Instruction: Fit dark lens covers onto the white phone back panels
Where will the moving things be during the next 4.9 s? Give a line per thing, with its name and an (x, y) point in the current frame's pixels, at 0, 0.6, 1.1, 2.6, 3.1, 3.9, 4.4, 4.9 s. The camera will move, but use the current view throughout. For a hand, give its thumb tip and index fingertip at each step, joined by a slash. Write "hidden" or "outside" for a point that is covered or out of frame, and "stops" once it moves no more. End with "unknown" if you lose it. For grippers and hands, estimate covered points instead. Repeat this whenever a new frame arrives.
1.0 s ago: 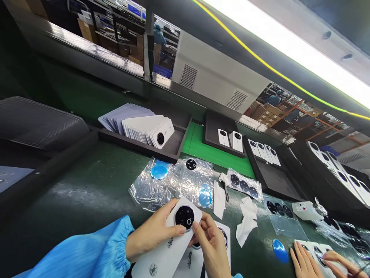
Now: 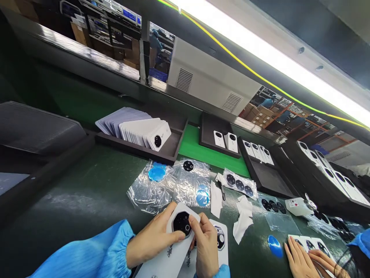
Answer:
white phone back panel with dark lens cover: (168, 249) (167, 242) (168, 249) (172, 228) (180, 232) (162, 137) stops
left hand: (181, 234)/(182, 217) (183, 217)/(183, 208) (183, 204)/(168, 210) (176, 217)/(179, 196) (176, 205)/(181, 211) (161, 138)/(163, 139) (168, 224)/(171, 216) (158, 247)/(170, 222)
right hand: (190, 212)/(193, 228) (180, 224)/(181, 212) (183, 219)/(178, 220) (183, 212)/(179, 215) (182, 213)/(181, 222) (203, 189)/(200, 185) (185, 162)/(187, 159) (184, 165)/(187, 160)

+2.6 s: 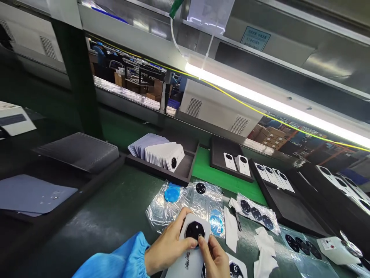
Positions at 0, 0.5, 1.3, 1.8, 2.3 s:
white phone back panel with dark lens cover: (187, 256) (195, 261) (177, 159) stops
left hand: (192, 243)/(194, 220) (192, 228)/(197, 235) (178, 161)/(179, 162) (182, 252)/(186, 242) outside/(185, 250)
right hand: (199, 237)/(193, 241) (197, 238)/(196, 249) (216, 214)/(214, 209) (197, 185)/(199, 182) (196, 188)/(198, 182)

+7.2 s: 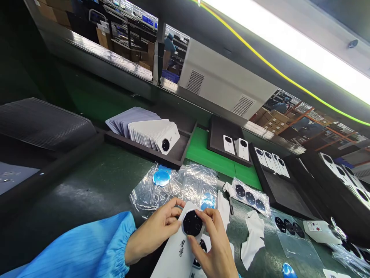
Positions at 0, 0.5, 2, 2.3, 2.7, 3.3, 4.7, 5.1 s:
white phone back panel: (180, 248) (180, 249) (168, 249) (169, 247) (169, 250) (166, 250) (162, 255) (158, 257)
dark round lens cover: (193, 223) (192, 223) (184, 223) (185, 221) (186, 222) (183, 223) (180, 233) (177, 234)
left hand: (187, 225)/(187, 213) (188, 224)/(185, 213) (189, 210)/(183, 211) (187, 206)/(181, 209) (189, 232)/(185, 210) (192, 231)/(186, 210) (188, 217)/(177, 220) (188, 221)/(178, 221)
right hand: (196, 231)/(194, 212) (195, 234)/(192, 213) (183, 229)/(187, 210) (201, 221)/(202, 204) (200, 225)/(195, 213) (198, 225)/(192, 214) (188, 229)/(192, 241) (186, 227)/(186, 240)

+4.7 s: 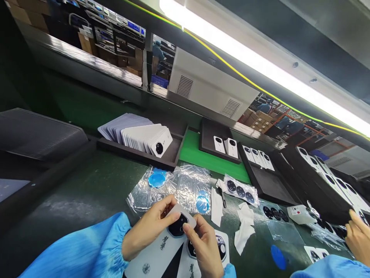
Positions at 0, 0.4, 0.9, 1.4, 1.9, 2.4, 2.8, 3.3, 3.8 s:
white phone back panel: (162, 246) (159, 248) (170, 249) (175, 259) (178, 261) (184, 258) (190, 236) (188, 192) (184, 199)
dark round lens cover: (177, 225) (174, 227) (175, 222) (172, 234) (170, 237) (174, 234) (174, 220) (185, 203) (184, 203)
left hand: (184, 210)/(175, 214) (184, 213)/(175, 216) (186, 207)/(182, 208) (177, 216)/(168, 221) (177, 223)/(170, 225) (178, 217)/(169, 226) (177, 206)/(171, 214) (185, 205)/(179, 209) (181, 197)/(177, 209)
right hand: (185, 220)/(189, 232) (183, 218)/(183, 231) (182, 226)/(175, 226) (178, 235)/(172, 242) (178, 234)/(175, 245) (182, 241)/(194, 255) (190, 234)/(191, 233) (189, 205)/(185, 206) (192, 206)/(186, 205)

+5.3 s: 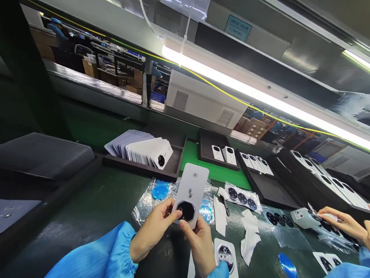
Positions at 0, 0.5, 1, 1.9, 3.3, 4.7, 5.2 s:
white phone back panel: (190, 195) (189, 194) (187, 187) (186, 182) (187, 180) (161, 238) (159, 240)
dark round lens cover: (186, 211) (183, 209) (183, 201) (180, 197) (180, 192) (173, 212) (173, 213)
left hand: (185, 208)/(182, 211) (180, 208)/(179, 209) (184, 201)/(183, 202) (176, 198)/(173, 201) (176, 185)/(174, 191) (181, 196)/(181, 194) (183, 198)/(183, 194)
right hand: (180, 217)/(182, 213) (178, 211)/(178, 213) (181, 205)/(181, 204) (181, 199)/(180, 206) (184, 197)/(181, 197) unknown

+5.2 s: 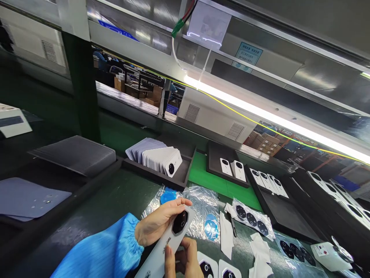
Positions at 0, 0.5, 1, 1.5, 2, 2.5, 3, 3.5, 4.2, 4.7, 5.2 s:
white phone back panel: (165, 246) (177, 248) (182, 247) (182, 250) (182, 242) (182, 247) (179, 251) (174, 245) (178, 250) (175, 249) (175, 250)
dark round lens cover: (180, 222) (185, 221) (190, 222) (188, 223) (189, 217) (190, 220) (190, 223) (189, 221) (187, 227) (183, 228) (182, 228)
left hand: (191, 207)/(191, 204) (190, 207)/(192, 204) (188, 229)/(194, 206) (190, 233)/(196, 207) (191, 212)/(192, 202) (193, 215)/(190, 207) (193, 216)/(190, 211) (190, 230)/(190, 197) (188, 232)/(187, 205) (181, 233)/(184, 211) (182, 229)/(182, 213)

